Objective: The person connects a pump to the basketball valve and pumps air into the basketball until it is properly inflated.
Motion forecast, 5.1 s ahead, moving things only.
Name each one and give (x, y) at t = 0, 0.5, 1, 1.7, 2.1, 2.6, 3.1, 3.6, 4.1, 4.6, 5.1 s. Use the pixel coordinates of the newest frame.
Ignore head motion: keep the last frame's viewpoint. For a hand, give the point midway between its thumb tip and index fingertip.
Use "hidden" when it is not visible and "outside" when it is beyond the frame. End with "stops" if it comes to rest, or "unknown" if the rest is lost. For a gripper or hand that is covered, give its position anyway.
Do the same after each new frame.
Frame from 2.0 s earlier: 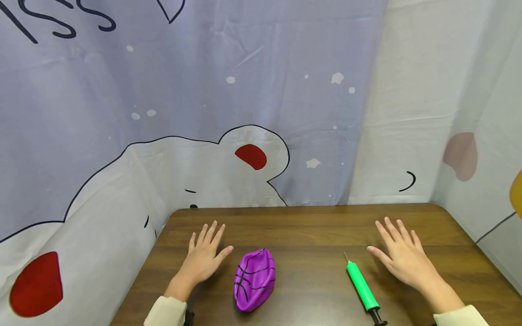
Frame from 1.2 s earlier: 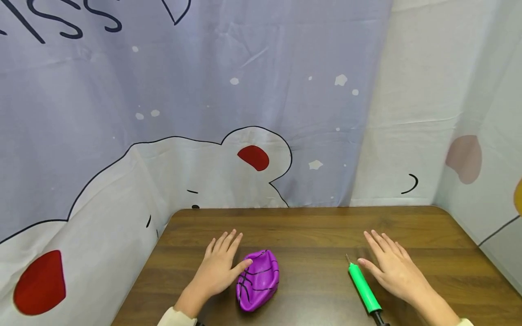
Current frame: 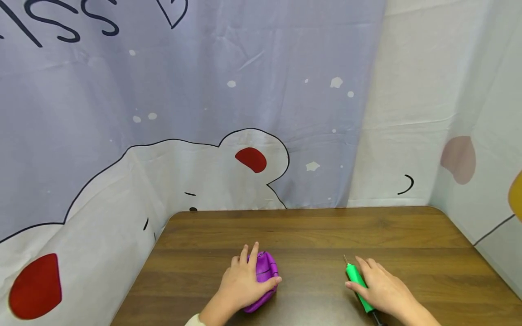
purple deflated basketball: (259, 282) (261, 282) (264, 281) (264, 275) (262, 265) (265, 265) (264, 282) (267, 288) (277, 292) stops
green hand pump: (360, 288) (359, 289) (359, 287) (355, 280) (348, 267) (342, 258) (339, 257) (338, 260) (332, 264) (332, 264) (329, 252)
left hand: (265, 257) (266, 265) (267, 274) (263, 269) (261, 259) (270, 259) (271, 250) (271, 254) (273, 260) (278, 258) (279, 261)
right hand: (346, 269) (344, 278) (347, 282) (340, 272) (332, 259) (328, 252) (323, 250) (321, 254) (316, 259) (315, 259) (313, 252)

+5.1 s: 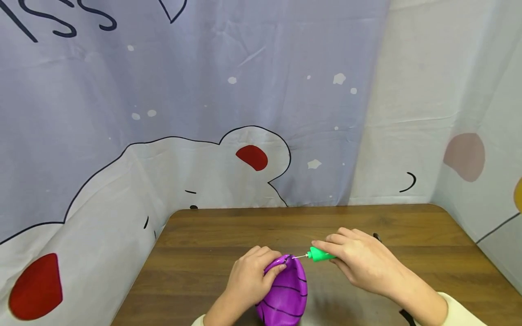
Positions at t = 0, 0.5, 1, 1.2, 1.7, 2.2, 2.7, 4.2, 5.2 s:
purple deflated basketball: (283, 291) (281, 289) (282, 291) (281, 291) (279, 290) (277, 289) (275, 289) (272, 289) (258, 289)
green hand pump: (333, 252) (328, 249) (325, 251) (323, 251) (319, 251) (317, 252) (314, 254) (309, 260) (301, 263)
left hand: (281, 261) (281, 260) (282, 261) (281, 262) (280, 261) (279, 261) (278, 259) (276, 261) (264, 259)
right hand: (316, 252) (310, 250) (309, 252) (311, 249) (311, 250) (307, 251) (303, 253) (293, 259) (297, 263)

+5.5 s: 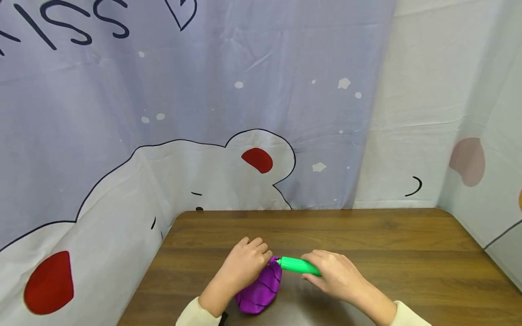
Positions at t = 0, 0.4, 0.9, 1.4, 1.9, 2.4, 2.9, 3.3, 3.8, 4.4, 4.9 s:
purple deflated basketball: (259, 286) (253, 282) (249, 275) (251, 278) (249, 275) (250, 276) stops
green hand pump: (303, 266) (297, 270) (294, 263) (293, 261) (290, 257) (292, 261) (297, 263) (293, 258) stops
left hand: (265, 255) (265, 255) (287, 260) (295, 259) (290, 257) (294, 261) (298, 260) (295, 254) (295, 253) (300, 254) (295, 255)
right hand: (298, 267) (292, 269) (293, 264) (306, 262) (309, 262) (313, 261) (322, 261) (348, 250) (349, 247) (322, 252) (326, 250)

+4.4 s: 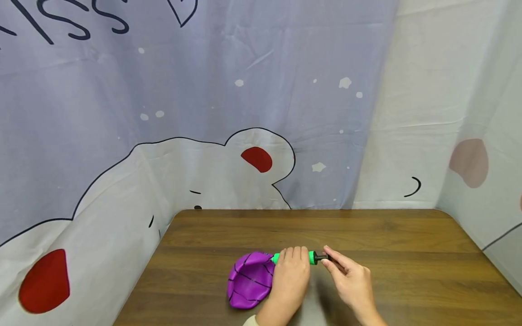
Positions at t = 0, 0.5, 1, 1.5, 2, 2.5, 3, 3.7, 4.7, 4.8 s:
green hand pump: (294, 258) (293, 257) (288, 254) (288, 255) (291, 255) (284, 252) (285, 253) (291, 256) (282, 251) (283, 252)
left hand: (299, 254) (294, 255) (290, 254) (291, 251) (293, 254) (286, 251) (288, 251) (294, 253) (286, 250) (286, 251)
right hand: (321, 252) (326, 250) (348, 242) (328, 249) (315, 251) (342, 241) (333, 244) (318, 249) (326, 246) (319, 247)

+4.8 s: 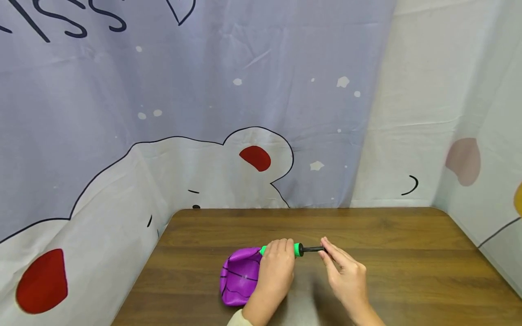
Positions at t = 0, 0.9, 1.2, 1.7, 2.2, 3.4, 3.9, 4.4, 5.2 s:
right hand: (318, 245) (341, 238) (336, 240) (307, 248) (326, 242) (309, 252) (332, 245) (336, 242) (323, 248)

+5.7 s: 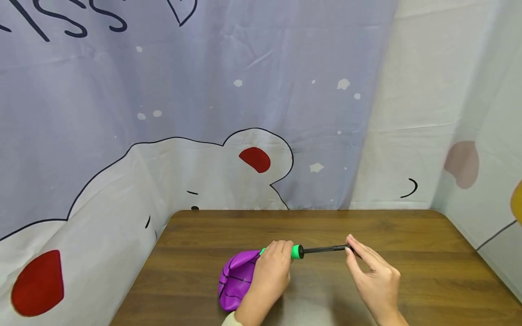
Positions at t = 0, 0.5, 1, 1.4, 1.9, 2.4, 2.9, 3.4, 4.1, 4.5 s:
right hand: (344, 243) (311, 252) (324, 249) (346, 243) (311, 254) (317, 252) (343, 245) (311, 255) (330, 249) (336, 248)

